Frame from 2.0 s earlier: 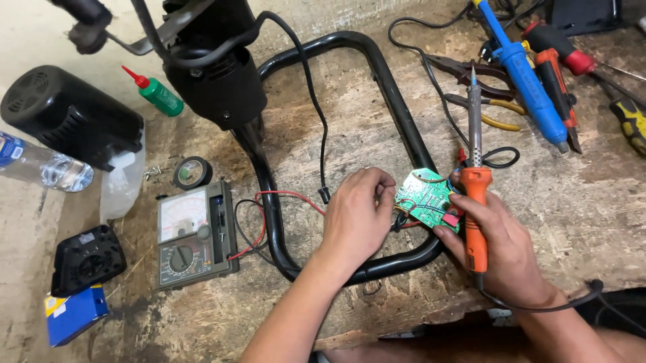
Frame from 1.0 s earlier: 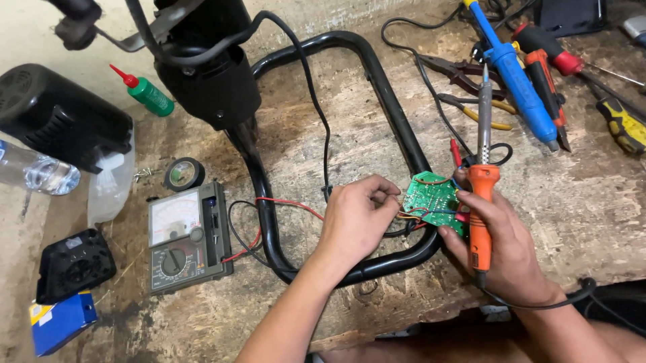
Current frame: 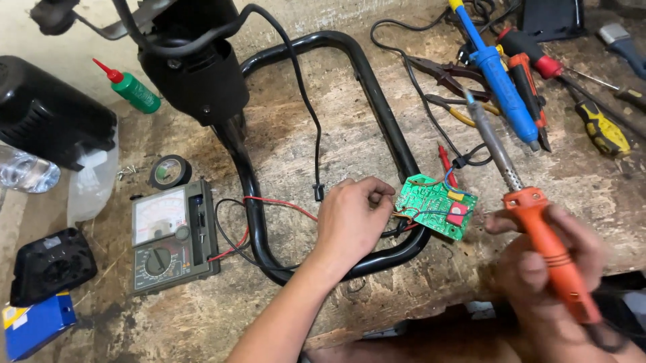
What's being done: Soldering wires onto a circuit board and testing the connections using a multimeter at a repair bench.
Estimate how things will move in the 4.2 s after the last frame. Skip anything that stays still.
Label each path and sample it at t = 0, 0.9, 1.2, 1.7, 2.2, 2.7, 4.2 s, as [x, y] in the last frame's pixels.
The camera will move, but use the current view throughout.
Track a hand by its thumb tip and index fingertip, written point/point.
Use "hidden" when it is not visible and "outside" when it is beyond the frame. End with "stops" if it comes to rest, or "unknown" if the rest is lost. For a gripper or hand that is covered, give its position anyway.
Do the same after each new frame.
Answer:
orange-handled soldering iron: [527, 205] [504, 234] [497, 233] [496, 232] [495, 232] [498, 234] [631, 130]
right hand: [537, 258]/[566, 213] [557, 252]/[535, 231] [546, 250]/[528, 228] [545, 246]/[529, 225] [543, 245]/[528, 224] [553, 252]/[528, 231] [583, 155]/[605, 128]

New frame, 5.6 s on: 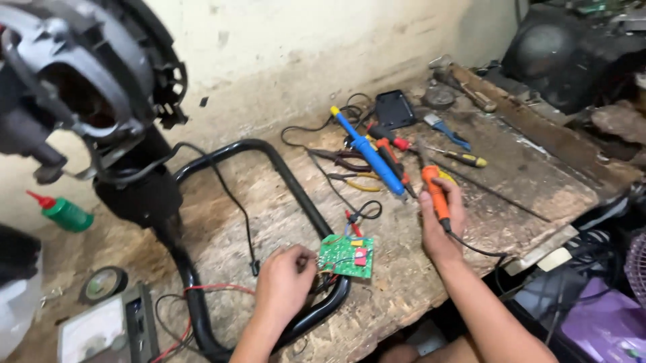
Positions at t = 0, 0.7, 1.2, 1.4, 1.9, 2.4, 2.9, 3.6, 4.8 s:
orange-handled soldering iron: [431, 176] [427, 176] [427, 177] [429, 179] [487, 59] [454, 71] stops
green circuit board: [345, 256] [345, 256] [345, 256] [345, 256] [345, 256] [345, 256] [345, 256] [340, 232] [331, 225]
red multimeter probe: [353, 224] [353, 224] [353, 224] [353, 224] [353, 224] [353, 224] [353, 224] hidden [384, 263]
left hand: [311, 264]/[315, 260] [309, 263]/[313, 261] [307, 260]/[312, 257] [308, 254]/[309, 248] [308, 243]/[307, 237] [307, 241]/[305, 229] outside [295, 305]/[277, 282] [278, 356]/[286, 305]
right hand: [425, 194]/[433, 181] [425, 192]/[431, 179] [422, 195]/[429, 181] [424, 197]/[433, 180] [493, 51]/[484, 57] [432, 114]/[421, 112] [383, 230]/[379, 227] [351, 256]/[359, 211] [373, 256]/[374, 252]

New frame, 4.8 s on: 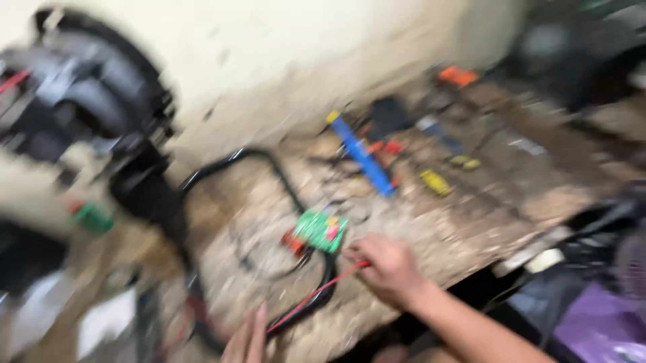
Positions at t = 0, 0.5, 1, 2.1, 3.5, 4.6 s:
green circuit board: [321, 230] [321, 230] [321, 230] [315, 240] stops
red multimeter probe: [363, 264] [361, 265] [372, 261] [316, 231] [330, 241] [332, 243]
black multimeter probe: hidden hidden hidden [243, 241] [276, 241] [270, 242]
right hand: [351, 258]/[353, 254] [350, 279]/[353, 273] [368, 266]/[363, 265] [309, 256]/[300, 224] [307, 240]/[309, 241] [308, 241]/[310, 243]

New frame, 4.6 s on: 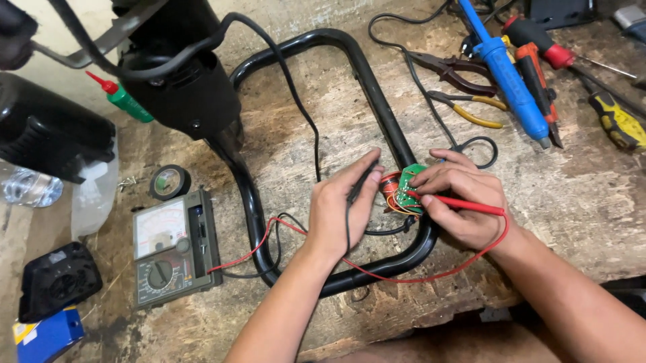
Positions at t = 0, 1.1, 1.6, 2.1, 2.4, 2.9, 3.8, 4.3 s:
black multimeter probe: [361, 182] [375, 187] [376, 188] stops
left hand: [376, 174]/[380, 151] [394, 187]/[400, 165] [394, 188]/[401, 165] [395, 189]/[400, 167] stops

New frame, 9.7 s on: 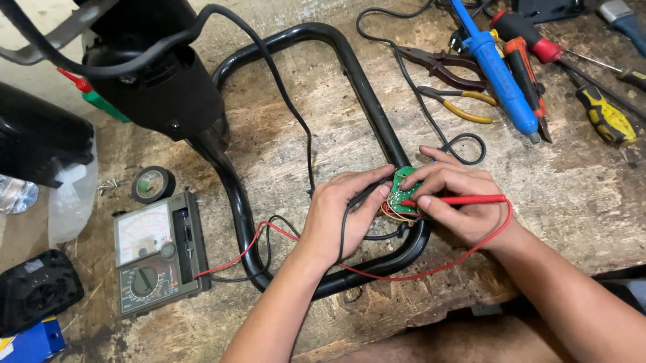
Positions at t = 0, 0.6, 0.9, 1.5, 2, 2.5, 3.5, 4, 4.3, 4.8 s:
green circuit board: [406, 192] [407, 190] [406, 193] [406, 192] [407, 195] [416, 194] [427, 197] stops
red multimeter probe: [459, 200] [459, 198] [459, 197] [458, 195] [460, 197] [492, 198] [511, 151] [522, 123] [537, 119] [442, 80]
black multimeter probe: [365, 193] [365, 191] [365, 192] [363, 192] [365, 193] [361, 188] [278, 158] [308, 151] [305, 153] [298, 186]
left hand: [389, 189]/[394, 169] [387, 189]/[393, 168] [388, 189]/[393, 169] [385, 188]/[392, 170] [386, 189]/[392, 171] [384, 187]/[387, 168] [266, 156]/[275, 158] [307, 144]/[324, 123] [301, 141]/[321, 127] [308, 170]/[315, 145]
right hand: [416, 197]/[416, 201] [418, 191]/[416, 196] [417, 191]/[416, 197] [418, 189]/[416, 195] [420, 191]/[419, 197] [456, 176]/[436, 165] [496, 120]/[486, 109] [527, 109]/[512, 79] [551, 105]/[528, 75] [412, 79]/[417, 74]

